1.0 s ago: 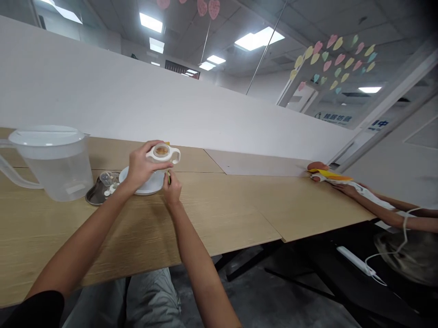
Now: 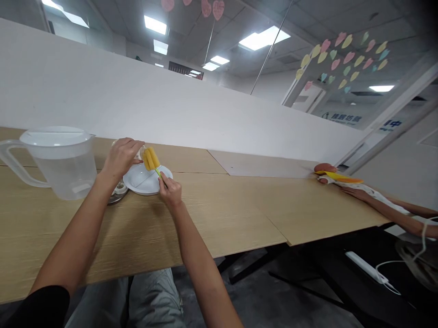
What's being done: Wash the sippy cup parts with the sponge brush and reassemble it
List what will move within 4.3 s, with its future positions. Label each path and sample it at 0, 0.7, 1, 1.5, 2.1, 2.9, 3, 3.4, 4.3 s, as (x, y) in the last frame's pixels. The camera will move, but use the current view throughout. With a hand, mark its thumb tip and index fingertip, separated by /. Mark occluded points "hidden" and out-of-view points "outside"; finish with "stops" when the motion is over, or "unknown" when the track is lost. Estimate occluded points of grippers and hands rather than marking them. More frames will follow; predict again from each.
clear sippy cup with white handles: (137, 152) (135, 157) (136, 161) (140, 164) (141, 165) (141, 165) (141, 165) (145, 162) (156, 158)
yellow sponge brush with green handle: (155, 167) (153, 171) (154, 173) (156, 174) (159, 172) (156, 174) (156, 174) (163, 172) (178, 172)
left hand: (142, 155)/(147, 146) (141, 161)/(146, 156) (143, 165)/(147, 162) (143, 172)/(149, 168) (145, 169)/(151, 160) (143, 171)/(151, 160) (143, 171)/(151, 160) (145, 166)/(154, 160) (163, 164)/(160, 146)
right hand: (160, 179)/(159, 172) (159, 180)/(158, 174) (159, 181)/(158, 175) (158, 181)/(158, 175) (166, 176)/(169, 175) (162, 180)/(162, 179) (161, 180)/(161, 179) (177, 176)/(176, 180) (189, 180)/(188, 183)

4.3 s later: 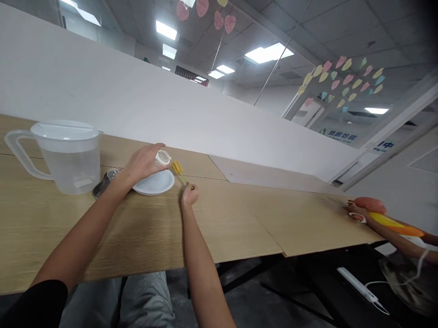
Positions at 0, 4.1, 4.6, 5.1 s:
clear sippy cup with white handles: (161, 159) (157, 200) stops
right hand: (190, 183)/(189, 185) (182, 166)/(183, 165) (183, 172)/(185, 171) (182, 170)/(185, 170)

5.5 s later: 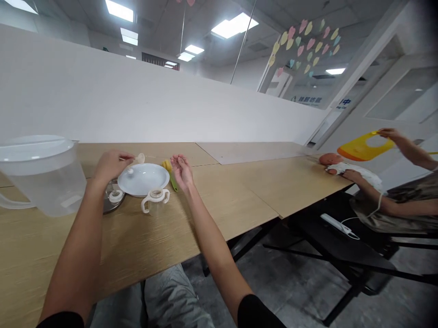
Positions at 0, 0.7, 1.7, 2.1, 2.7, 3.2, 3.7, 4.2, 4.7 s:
silicone spout with weighted straw: (138, 160) (143, 160) (149, 164) (151, 164) (155, 165) (153, 167) (154, 167) stops
thin wire straw brush: hidden hidden hidden hidden (159, 165) (164, 165) (158, 168) (166, 166) (179, 168)
left hand: (133, 160)/(134, 159) (138, 161)/(139, 158) (143, 165)/(146, 164) (145, 166)/(149, 164) (150, 168)/(153, 166) (146, 169)/(150, 167) (150, 168)/(153, 167) stops
right hand: (178, 158)/(180, 157) (177, 156)/(178, 156) (169, 157)/(169, 159) (165, 160)/(166, 161) (161, 164)/(160, 164) (170, 159)/(169, 162) (159, 165)/(159, 168) (172, 160)/(169, 164) (187, 161)/(185, 163)

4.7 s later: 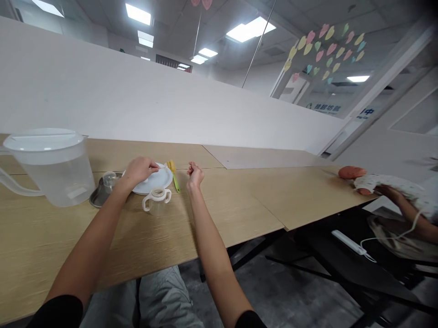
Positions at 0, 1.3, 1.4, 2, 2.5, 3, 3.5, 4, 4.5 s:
silicone spout with weighted straw: (161, 168) hidden hidden (158, 150) (171, 171) (158, 188) stops
white screw collar ring: (119, 192) (119, 192) (119, 192) (119, 192) (119, 192) (119, 192) (119, 192) (112, 175) (165, 169)
thin wire straw brush: (183, 169) (166, 175) (166, 175) (149, 179) stops
left hand: (156, 169)/(157, 169) (150, 186)/(155, 188) (152, 183)/(156, 185) (160, 157)/(161, 153) (169, 173)/(167, 179) (157, 190)/(159, 191) (118, 189)/(118, 185) (112, 175)/(113, 171) (164, 164)/(161, 167)
right hand: (192, 162)/(190, 163) (171, 171)/(170, 173) (171, 172)/(170, 173) (180, 174)/(178, 173) (185, 174)/(182, 174) (184, 175)/(181, 174) (184, 176)/(182, 175) (186, 176)/(183, 175) (179, 162)/(171, 164)

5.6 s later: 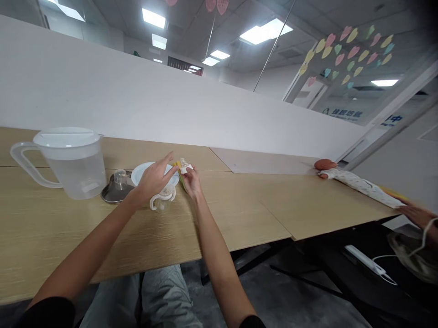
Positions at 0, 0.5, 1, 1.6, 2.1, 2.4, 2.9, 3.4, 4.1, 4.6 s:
silicone spout with weighted straw: (164, 191) (164, 191) (166, 183) (166, 182) (167, 183) stops
white screw collar ring: (185, 167) (175, 185) (166, 188) stops
left hand: (176, 169)/(174, 158) (167, 200)/(163, 181) (165, 197)/(161, 179) (166, 197)/(161, 185) (163, 199)/(165, 185) (166, 198)/(166, 183) (166, 205)/(163, 179) (166, 205)/(157, 172) (125, 181)/(130, 174) (127, 185)/(126, 178)
right hand: (186, 168)/(188, 165) (172, 184)/(180, 174) (163, 191)/(167, 175) (173, 190)/(171, 187) (158, 202)/(153, 196) unknown

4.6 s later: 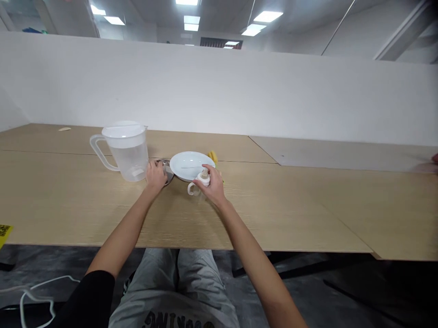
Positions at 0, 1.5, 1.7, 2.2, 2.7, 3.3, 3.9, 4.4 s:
clear dome cap: (165, 169) (205, 174) (205, 172) (207, 172) (231, 167) (217, 165) (205, 173) (203, 175)
left hand: (165, 172)/(164, 166) (202, 189)/(198, 169) (197, 186)/(197, 168) (202, 190)/(198, 171) (206, 195)/(202, 176) stops
right hand: (193, 180)/(201, 166) (198, 178)/(206, 164) (198, 178)/(204, 164) (197, 175)/(207, 163) (220, 171)/(242, 162) (212, 170)/(220, 158) (210, 171)/(208, 167) (210, 170)/(205, 169)

